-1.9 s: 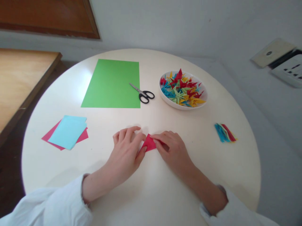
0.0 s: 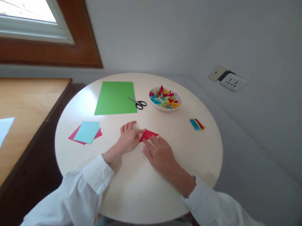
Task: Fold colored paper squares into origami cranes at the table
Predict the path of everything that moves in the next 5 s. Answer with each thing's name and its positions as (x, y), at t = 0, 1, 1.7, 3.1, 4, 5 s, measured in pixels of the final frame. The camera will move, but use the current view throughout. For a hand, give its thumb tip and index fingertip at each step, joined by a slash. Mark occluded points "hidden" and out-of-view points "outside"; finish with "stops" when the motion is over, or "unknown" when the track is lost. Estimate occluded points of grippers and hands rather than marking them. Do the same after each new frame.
red origami paper: (148, 136) (149, 134) (147, 132) (142, 117) (143, 121) (146, 119)
left hand: (136, 134)/(146, 130) (146, 138)/(145, 130) (144, 138)/(142, 128) (141, 118)/(143, 111) (141, 119)/(138, 110) (142, 123)/(142, 119)
right hand: (144, 149)/(143, 142) (151, 143)/(150, 138) (151, 135)/(152, 130) (146, 117)/(142, 114) (149, 119)/(149, 112) (149, 121)/(148, 122)

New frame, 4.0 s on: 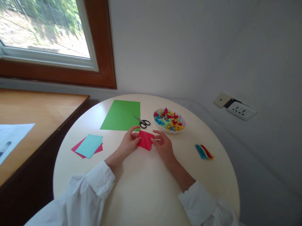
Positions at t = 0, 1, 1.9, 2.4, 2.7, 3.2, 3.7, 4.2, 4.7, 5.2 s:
left hand: (143, 138)/(141, 128) (144, 142)/(145, 139) (147, 144)/(145, 136) (146, 144)/(147, 143) (149, 147)/(150, 144) (148, 144)/(148, 143) (145, 142)/(147, 142) (147, 142)/(148, 142) (149, 143)/(148, 144) (149, 144)/(148, 147)
right hand: (151, 139)/(152, 131) (151, 142)/(150, 142) (147, 145)/(148, 145) (148, 145)/(153, 138) (149, 144)/(153, 138) (148, 145)/(148, 136) (151, 143)/(150, 137) (151, 142)/(150, 142) stops

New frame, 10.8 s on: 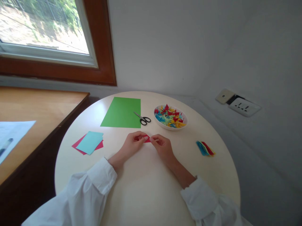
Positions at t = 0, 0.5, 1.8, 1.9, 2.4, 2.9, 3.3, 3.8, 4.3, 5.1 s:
left hand: (148, 138)/(149, 139) (147, 137)/(147, 139) (147, 135)/(147, 139) (148, 135)/(148, 134) (147, 136)/(149, 133) (148, 137)/(149, 135) (148, 138)/(149, 138) stops
right hand: (150, 139)/(149, 141) (148, 140)/(147, 142) (151, 138)/(151, 143) (151, 138)/(152, 143) (148, 141)/(151, 132) (150, 139)/(149, 136) stops

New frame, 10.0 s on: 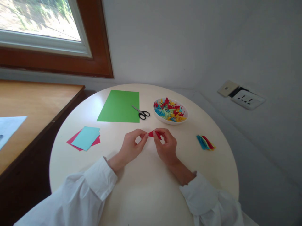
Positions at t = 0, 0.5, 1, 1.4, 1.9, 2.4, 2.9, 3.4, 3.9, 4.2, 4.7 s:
red origami paper: (153, 134) (152, 133) (151, 133) (151, 135) (151, 134) (149, 133) (147, 133) (146, 133) (144, 134) stops
left hand: (147, 135)/(148, 138) (146, 135)/(149, 137) (148, 136)/(150, 137) (149, 136)/(151, 138) (148, 135)/(150, 139) (148, 135)/(149, 137) (146, 135)/(149, 136) (146, 135)/(145, 128) (144, 136)/(147, 132) (144, 136)/(148, 134) (144, 133)/(146, 132)
right hand: (154, 133)/(154, 132) (154, 133)/(154, 131) (153, 134)/(153, 132) (151, 135)/(152, 133) (151, 135)/(152, 132) (150, 135)/(149, 131) (151, 135)/(149, 133) stops

